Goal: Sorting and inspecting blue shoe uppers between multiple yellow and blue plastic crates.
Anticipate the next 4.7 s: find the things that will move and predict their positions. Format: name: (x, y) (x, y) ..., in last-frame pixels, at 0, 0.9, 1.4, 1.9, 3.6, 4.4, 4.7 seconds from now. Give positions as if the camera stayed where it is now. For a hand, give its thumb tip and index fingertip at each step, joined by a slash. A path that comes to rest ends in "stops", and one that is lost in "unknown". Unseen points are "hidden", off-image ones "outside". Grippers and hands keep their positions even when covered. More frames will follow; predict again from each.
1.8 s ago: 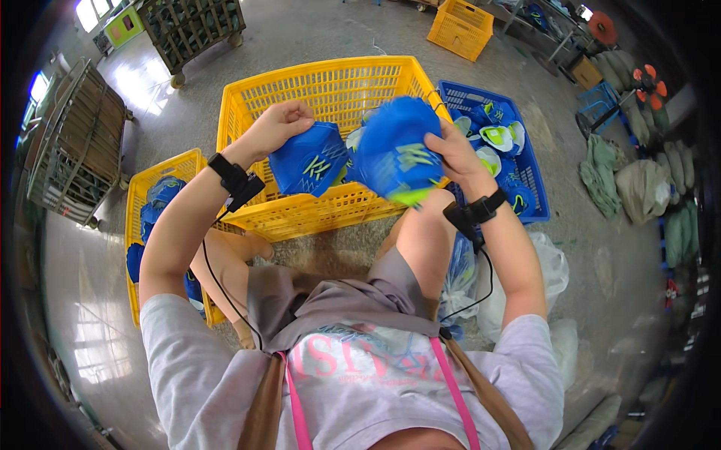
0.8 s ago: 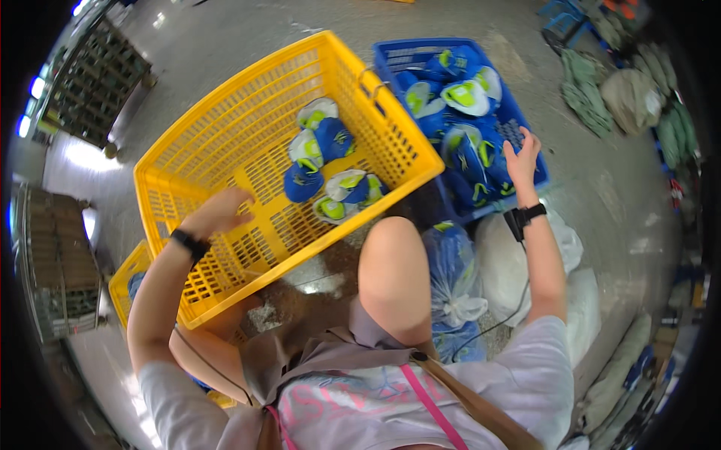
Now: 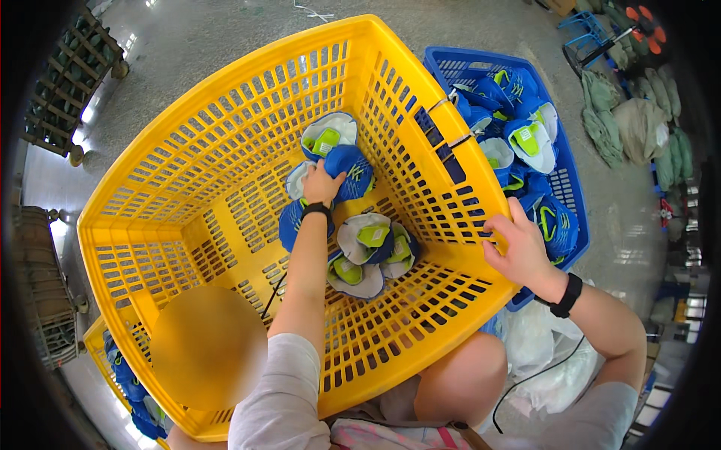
large yellow plastic crate: (287, 225) (265, 261) stops
stack of blue shoe uppers: (347, 172) (385, 409) (440, 396) (558, 201) (548, 192) (538, 226) (534, 221)
blue shoe upper: (300, 180) hidden hidden (176, 266) hidden hidden hidden
left hand: (345, 175)/(322, 159) (302, 437)/(301, 376) (383, 403)/(378, 393) (191, 304)/(193, 293) unknown
right hand: (488, 243)/(493, 231) (439, 417)/(428, 305) (483, 410)/(444, 358) (582, 208)/(570, 205) (548, 227)/(545, 232) (527, 240)/(559, 209) (562, 215)/(571, 197)

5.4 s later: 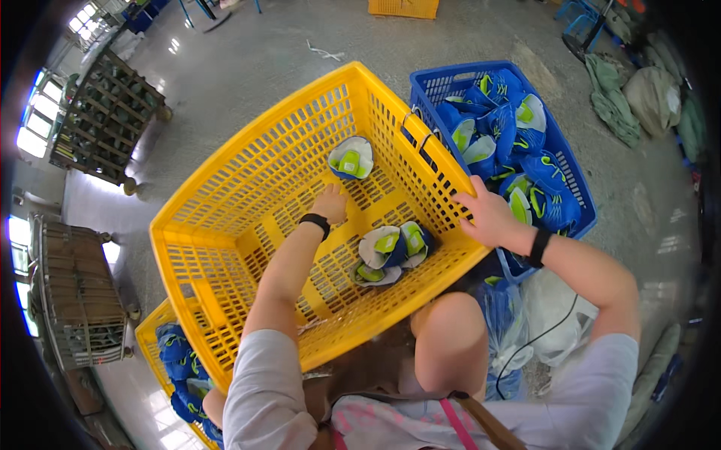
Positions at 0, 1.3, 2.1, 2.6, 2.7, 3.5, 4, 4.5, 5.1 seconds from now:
large yellow plastic crate: (315, 225) (328, 228) (296, 220) (298, 231) stops
blue shoe upper: (350, 159) (370, 222) (326, 252) (249, 356) (233, 365) (244, 415) (296, 430) (288, 402) outside
stack of blue shoe uppers: (386, 246) (407, 237) (280, 208) (346, 428) outside outside (388, 443) (346, 428) (519, 191)
left hand: (342, 214)/(343, 198) (386, 258)/(399, 236) (315, 264)/(305, 220) (221, 370)/(228, 350) (205, 379)/(216, 353) (228, 424)/(217, 416) (290, 439)/(291, 442) (337, 436)/(279, 388) outside
right hand: (464, 220)/(459, 203) (470, 212)/(469, 210) (427, 228)/(439, 168) (389, 381)/(378, 389) (424, 409)/(412, 387) (497, 439)/(463, 404) (400, 419)/(354, 374) (355, 392)/(370, 364) (521, 219)/(524, 201)

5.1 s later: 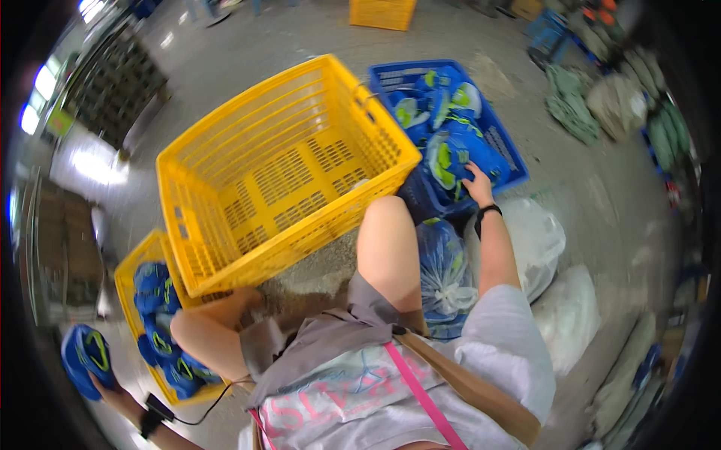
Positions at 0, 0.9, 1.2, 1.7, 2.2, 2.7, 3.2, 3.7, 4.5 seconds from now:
large yellow plastic crate: (284, 178) (284, 178) (284, 178) (294, 185) (301, 183) (281, 174) (280, 157) (286, 166) (286, 166)
blue shoe upper: (88, 360) (179, 297) (171, 301) hidden hidden hidden hidden hidden hidden
blue shoe upper: (364, 192) (364, 192) (364, 192) (364, 192) (372, 198) (349, 148) (383, 159) (271, 154) (163, 353)
left hand: (99, 382)/(97, 376) (181, 311)/(164, 303) (176, 318)/(167, 313) (274, 171)/(278, 158) (349, 218)/(355, 214) (322, 123)/(329, 119) (357, 140)/(356, 121) (240, 166)/(236, 155) (165, 357)/(163, 355)
right hand: (465, 180)/(468, 165) (475, 197)/(470, 185) (442, 175)/(434, 153) (401, 159)/(400, 144) (396, 159)/(401, 151) (386, 154)/(395, 119) (406, 186)/(416, 152) (450, 217)/(458, 195) (474, 272)/(480, 265)

